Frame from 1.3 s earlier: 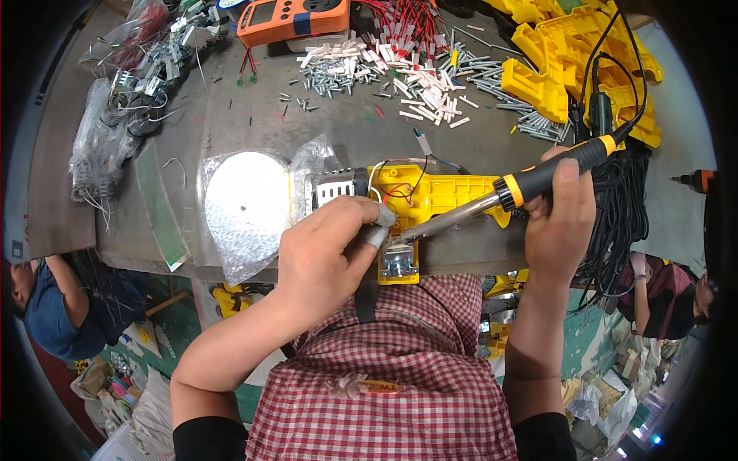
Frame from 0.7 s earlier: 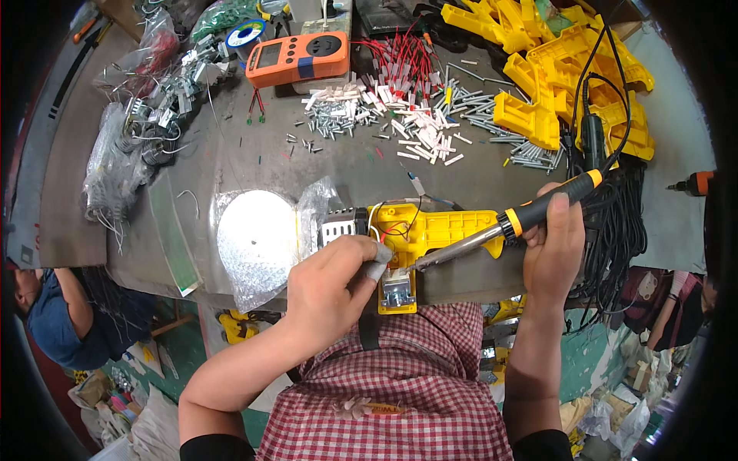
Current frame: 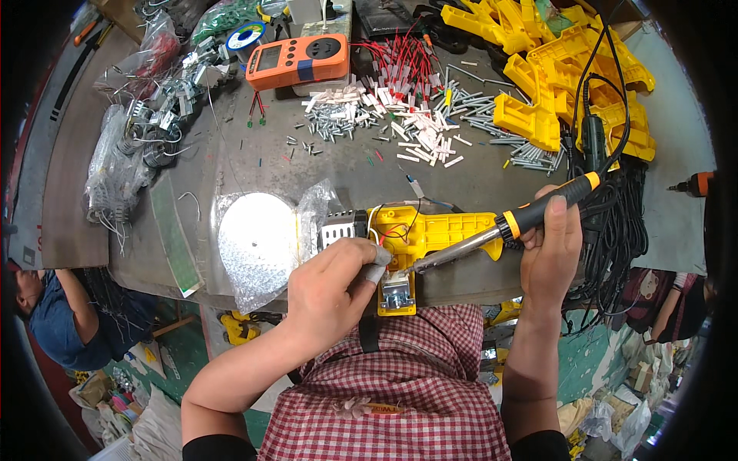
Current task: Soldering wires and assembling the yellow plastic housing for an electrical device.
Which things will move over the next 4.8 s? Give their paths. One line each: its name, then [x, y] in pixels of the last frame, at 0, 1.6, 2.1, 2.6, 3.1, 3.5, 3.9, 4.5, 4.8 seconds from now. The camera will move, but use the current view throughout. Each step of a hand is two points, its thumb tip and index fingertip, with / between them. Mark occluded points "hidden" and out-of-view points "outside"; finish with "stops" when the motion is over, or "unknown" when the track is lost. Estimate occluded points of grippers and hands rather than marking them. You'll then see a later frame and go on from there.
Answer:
silver solder wire: [213, 113] [213, 113] [213, 113] [254, 175] [257, 166] [259, 163] [248, 150] [238, 151] [238, 151]
bundled black power cord: [596, 236] [596, 236] [596, 236] [596, 236] [596, 236] [596, 236] [596, 236] [595, 213] [592, 209]
left hand: [374, 273]/[376, 259] [370, 271]/[378, 252] [365, 280]/[377, 254] [302, 288]/[317, 268] [344, 282]/[351, 267] [346, 282]/[353, 266] [343, 279]/[342, 262] [385, 234]/[405, 216] [378, 268]/[395, 252]

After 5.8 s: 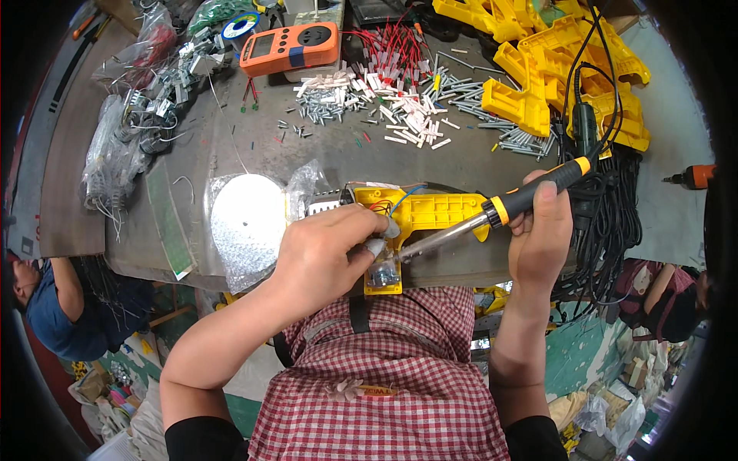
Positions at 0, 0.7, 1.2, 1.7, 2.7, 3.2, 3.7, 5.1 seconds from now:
black and yellow soldering iron: [499, 210] [544, 187] outside outside outside outside outside hidden
right hand: [540, 181]/[525, 180] [591, 166]/[570, 160] outside outside [385, 180]/[386, 172] [388, 188]/[388, 183] [398, 184]/[396, 177] [376, 295]/[393, 256]

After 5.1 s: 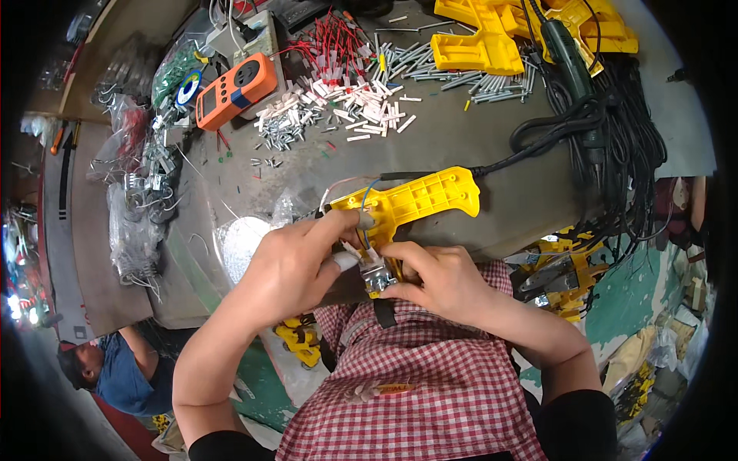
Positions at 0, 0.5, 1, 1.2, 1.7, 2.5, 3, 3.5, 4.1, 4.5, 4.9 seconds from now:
left hand: [335, 260]/[360, 226] [347, 258]/[369, 237] [344, 256]/[378, 235] [334, 249]/[374, 225] [329, 253]/[364, 222] [335, 261]/[370, 235] [343, 266]/[366, 244] [346, 271]/[362, 249] [350, 264]/[360, 236] [349, 266]/[358, 236] [349, 279]/[359, 247]
right hand: [386, 294]/[392, 253] [387, 294]/[392, 252] [387, 294]/[395, 255] [387, 293]/[395, 256] [388, 298]/[391, 255] [388, 296]/[392, 256] [391, 297]/[394, 260] [391, 297]/[396, 259] [389, 295]/[393, 256] [385, 296]/[386, 256] [584, 135]/[577, 110]

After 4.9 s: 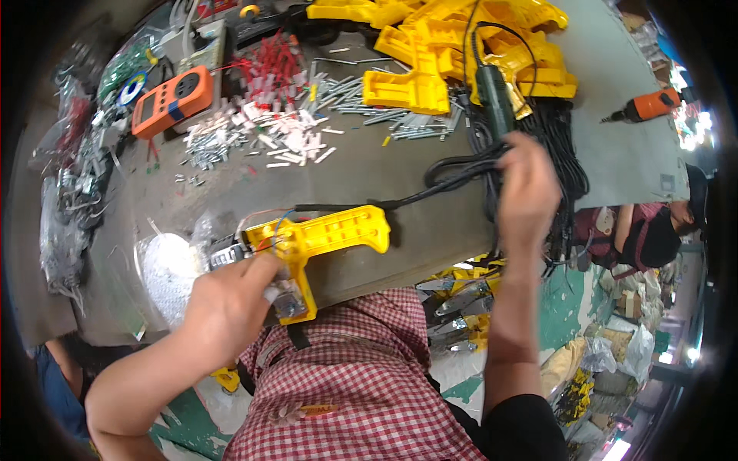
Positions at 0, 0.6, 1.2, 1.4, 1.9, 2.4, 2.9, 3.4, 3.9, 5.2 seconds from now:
yellow device with round heating plate: [254, 248] [240, 257] [225, 262] [225, 260] [225, 260] [225, 263] [225, 263] [225, 263] [225, 263] [222, 256]
bundled black power cord: [479, 165] [452, 105] [161, 39] [157, 66] [149, 68] [139, 77] [129, 88] [145, 94] [150, 97] [478, 219]
small metal thermostat switch: [287, 301] [277, 288] [262, 298] [266, 296] [257, 298] [259, 309] [258, 312] [266, 310] [268, 307] hidden
left hand: [264, 301]/[274, 270] [288, 335]/[302, 310] [270, 345]/[270, 333] [277, 343]/[272, 331] [271, 342]/[266, 325] [267, 344]/[255, 323] [255, 333]/[248, 326] [253, 343]/[259, 332] [276, 354]/[294, 335] [306, 305]/[319, 274]
right hand: [506, 174]/[503, 151] [415, 198]/[405, 193] [192, 46]/[198, 43] [187, 56]/[196, 55] [186, 62]/[199, 55] [180, 65]/[195, 53] [174, 71]/[188, 62] [195, 70]/[195, 61] [198, 73]/[200, 63] [378, 258]/[374, 235]

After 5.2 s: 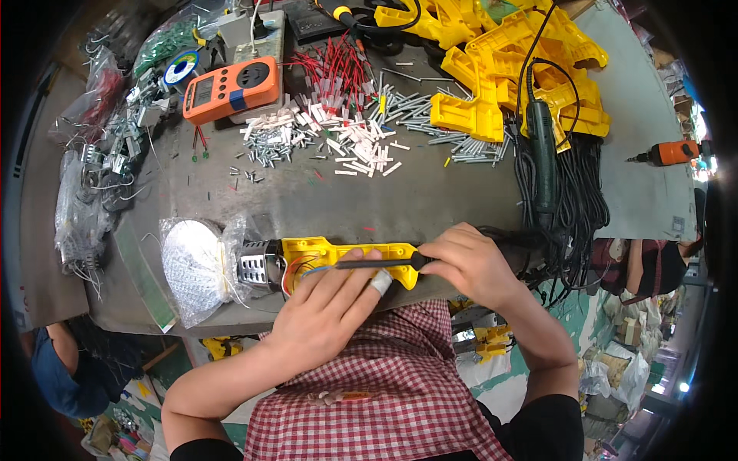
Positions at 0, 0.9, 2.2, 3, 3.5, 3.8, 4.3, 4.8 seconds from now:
bundled black power cord: [519, 244] [498, 228] stops
yellow plastic housing cover: [469, 115] [469, 115] [469, 115] [469, 115] [469, 115] [469, 115] [469, 115] [460, 94]
left hand: [358, 312]/[375, 285] [360, 322]/[372, 298] [310, 331]/[311, 303] [315, 331]/[314, 308] [316, 331]/[315, 305] [314, 327]/[314, 305] [303, 334]/[305, 305] [308, 336]/[313, 302]
right hand: [428, 272]/[426, 251] [390, 254]/[382, 237] [330, 283]/[317, 259] [331, 295]/[318, 269] [319, 270]/[305, 246] [317, 271]/[302, 250] [313, 290]/[299, 259] [465, 119]/[456, 60]

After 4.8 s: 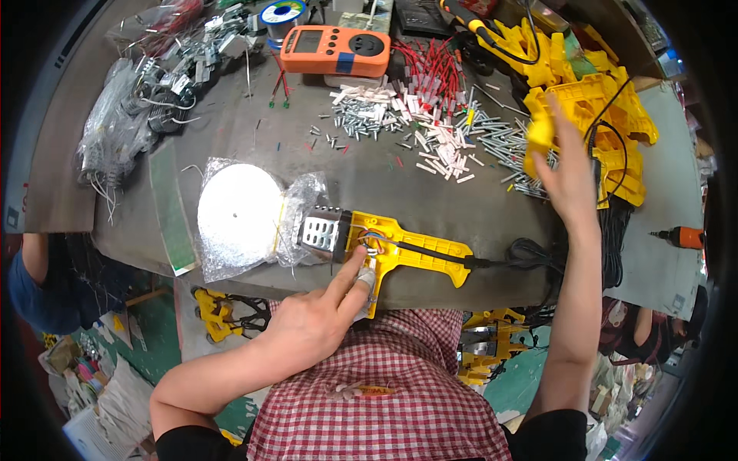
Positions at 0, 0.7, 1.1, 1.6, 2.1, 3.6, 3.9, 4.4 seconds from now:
yellow plastic housing cover: [542, 133] [504, 171] [543, 260] [391, 253] [381, 273] [385, 240] stops
left hand: [336, 316]/[353, 283] [332, 320]/[354, 281] [338, 316]/[354, 279] [352, 335]/[350, 262] [401, 281]/[417, 218] [326, 203]/[337, 176] [346, 332]/[357, 300] [352, 333]/[370, 319]
right hand: [538, 156]/[550, 103] [517, 172]/[516, 136] [497, 274]/[505, 212] [424, 267]/[421, 222] [412, 276]/[411, 228] [390, 153]/[387, 144] [394, 325]/[391, 313] [403, 255]/[396, 226]

